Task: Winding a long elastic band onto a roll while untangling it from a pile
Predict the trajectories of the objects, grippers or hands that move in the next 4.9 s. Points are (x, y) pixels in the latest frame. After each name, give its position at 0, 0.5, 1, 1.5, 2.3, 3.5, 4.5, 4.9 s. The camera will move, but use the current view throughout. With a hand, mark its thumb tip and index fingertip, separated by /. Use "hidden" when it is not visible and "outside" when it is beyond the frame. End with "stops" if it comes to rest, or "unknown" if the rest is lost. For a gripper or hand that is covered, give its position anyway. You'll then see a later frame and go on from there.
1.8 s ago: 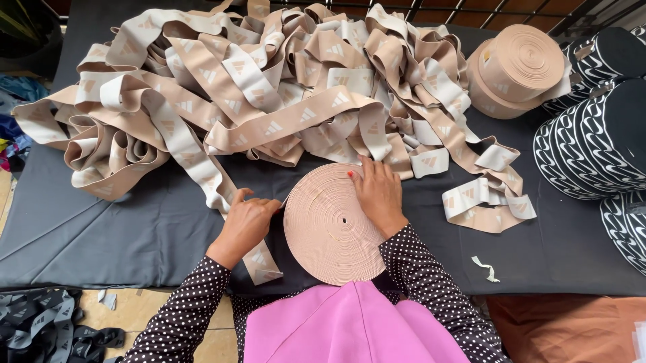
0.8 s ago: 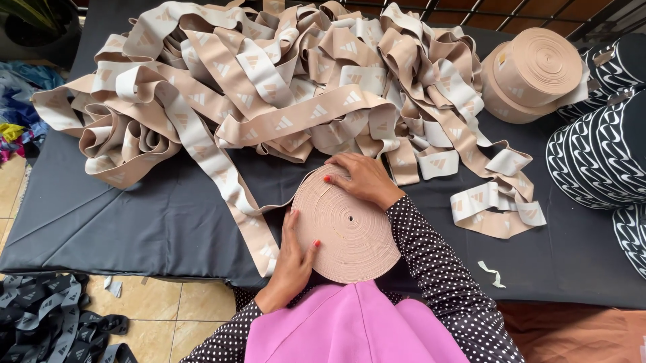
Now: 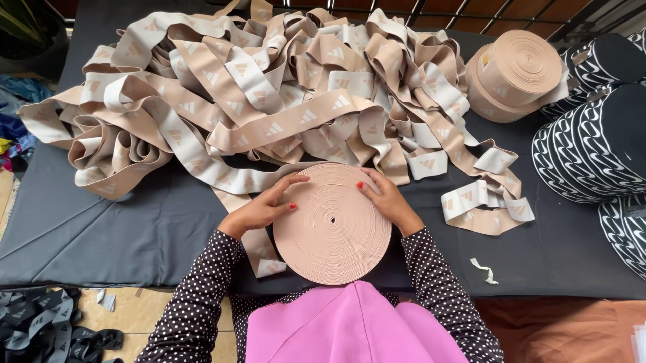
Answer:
large beige elastic band roll: (332, 222) (332, 222) (332, 222) (332, 220) (321, 218) (316, 224) stops
loose beige and white elastic band: (220, 175) (222, 178) (220, 174) (223, 172) (226, 163) (223, 158) stops
left hand: (297, 207)/(311, 180) (285, 245)/(271, 211) (226, 225)/(217, 199) (311, 221)/(293, 191) (303, 206)/(302, 165) (324, 211)/(324, 171) (309, 203)/(287, 165) (315, 210)/(298, 171)
right hand: (358, 183)/(356, 171) (358, 182)/(356, 169) (356, 182)/(354, 169) (362, 182)/(360, 169) (363, 183)/(356, 171) (366, 210)/(370, 193) (323, 167)/(313, 164) (328, 169)/(318, 160)

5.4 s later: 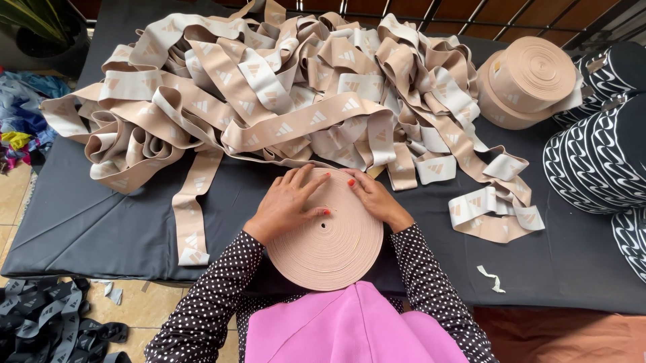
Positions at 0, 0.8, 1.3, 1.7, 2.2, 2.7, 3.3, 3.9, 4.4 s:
loose beige and white elastic band: (234, 155) (239, 162) (230, 164) (228, 164) (226, 165) (213, 178) (219, 182) (221, 181) (221, 192)
left hand: (328, 213)/(328, 175) (347, 241)/(335, 191) (337, 223)/(313, 177) (335, 225)/(322, 183) (278, 188)/(294, 166) (259, 179)/(267, 179) (279, 182)/(306, 161) (274, 190)/(301, 175) (270, 199)/(294, 181)
right hand: (345, 179)/(336, 167) (358, 183)/(350, 173) (345, 174)/(338, 168) (350, 177)/(340, 169) (339, 175)/(335, 175) (340, 175)/(337, 175) (338, 173)/(334, 173) (322, 199)/(323, 165) (317, 202)/(327, 161)

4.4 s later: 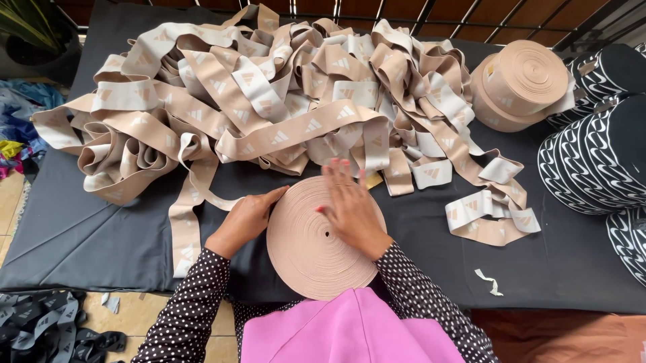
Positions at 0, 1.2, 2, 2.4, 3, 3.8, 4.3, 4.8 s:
loose beige and white elastic band: (216, 201) (221, 205) (221, 205) (232, 174) (218, 181) (173, 203) (175, 203) (172, 190)
left hand: (266, 206)/(289, 188) (315, 247)/(306, 220) (315, 233)/(319, 209) (278, 196)/(292, 175) (261, 203)/(271, 198) (147, 226)/(160, 193) (133, 152)/(133, 128) (140, 129)/(148, 100)
right hand: (314, 208)/(323, 167) (321, 193)/(317, 176) (345, 194)/(348, 173) (318, 183)/(322, 171) (323, 183)/(325, 171) (338, 188)/(345, 174) stops

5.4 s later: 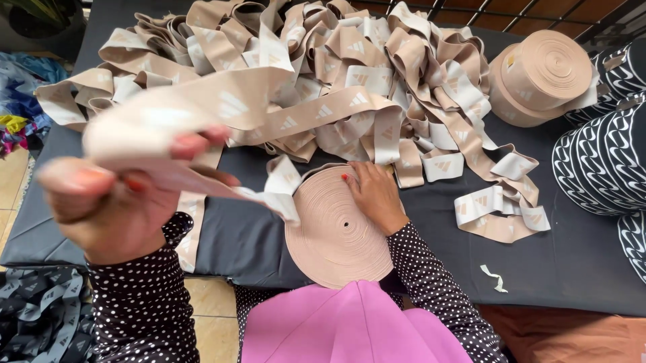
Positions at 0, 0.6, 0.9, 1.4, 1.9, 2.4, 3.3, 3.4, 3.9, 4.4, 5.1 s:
loose beige and white elastic band: (172, 126) (216, 202) (204, 203) (180, 171) (175, 184) (200, 186) (205, 191) (204, 195) (200, 205) (201, 217) (201, 220)
left hand: (106, 186)/(180, 101) (161, 164)/(122, 134) (268, 211)/(255, 189) (121, 167)/(127, 168) (103, 184)/(102, 183) (284, 185)/(290, 154) (278, 194)/(291, 188) (275, 202)/(289, 194) (276, 212)/(289, 199) (271, 221)/(284, 206) (274, 218)/(286, 208)
right hand: (346, 177)/(352, 163) (343, 177)/(349, 163) (341, 176)/(348, 164) (344, 178)/(351, 164) (342, 178)/(349, 164) (342, 175)/(349, 163) (342, 177)/(348, 163) (343, 177)/(348, 160) (323, 194)/(327, 154) (308, 201)/(307, 178) (327, 183)/(330, 161)

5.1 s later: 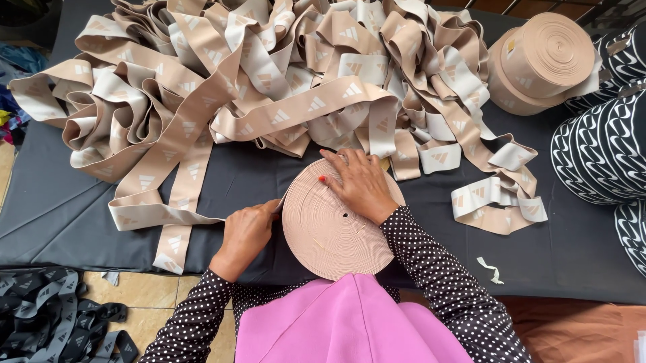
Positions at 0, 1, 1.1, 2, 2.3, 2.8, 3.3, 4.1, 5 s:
loose beige and white elastic band: (192, 218) (198, 246) (199, 244) (191, 233) (189, 214) (183, 213) (199, 211) (198, 229) (197, 226)
left hand: (267, 215)/(279, 204) (295, 238)/(282, 216) (298, 241)/(281, 214) (297, 245)/(286, 191) (293, 221)/(300, 169) (296, 216)/(301, 172) (272, 219)/(282, 202) (305, 263)/(280, 215) (291, 231)/(308, 204)
right hand: (320, 179)/(323, 155) (291, 230)/(274, 202) (296, 215)/(284, 177) (338, 176)/(348, 146) (357, 175)/(376, 152) (319, 195)/(316, 159) (306, 185)/(301, 157) (303, 195)/(295, 158) (337, 165)/(353, 138)

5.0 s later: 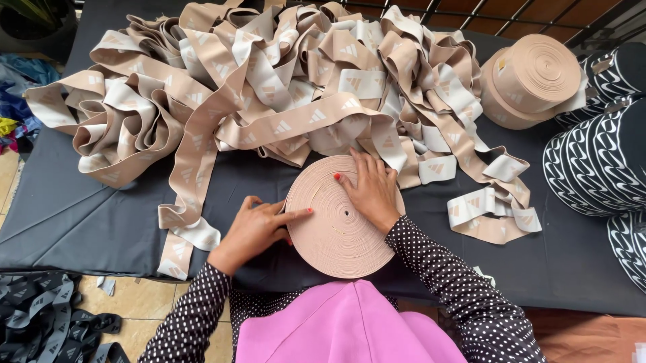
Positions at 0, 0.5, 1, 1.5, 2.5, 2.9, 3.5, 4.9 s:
loose beige and white elastic band: (200, 232) (204, 237) (222, 241) (207, 215) (204, 216) (242, 211) (202, 188) (256, 194)
left hand: (291, 239)/(308, 212) (284, 241)/(281, 201) (316, 264)/(281, 219) (291, 235)/(285, 186) (288, 235)/(283, 193) (240, 198)/(250, 174) (204, 133)/(204, 139) (236, 205)/(227, 197)
right hand: (337, 174)/(352, 149) (342, 172)/(358, 151) (347, 173)/(363, 152) (368, 199)/(387, 175) (285, 199)/(291, 185) (307, 184)/(311, 173) stops

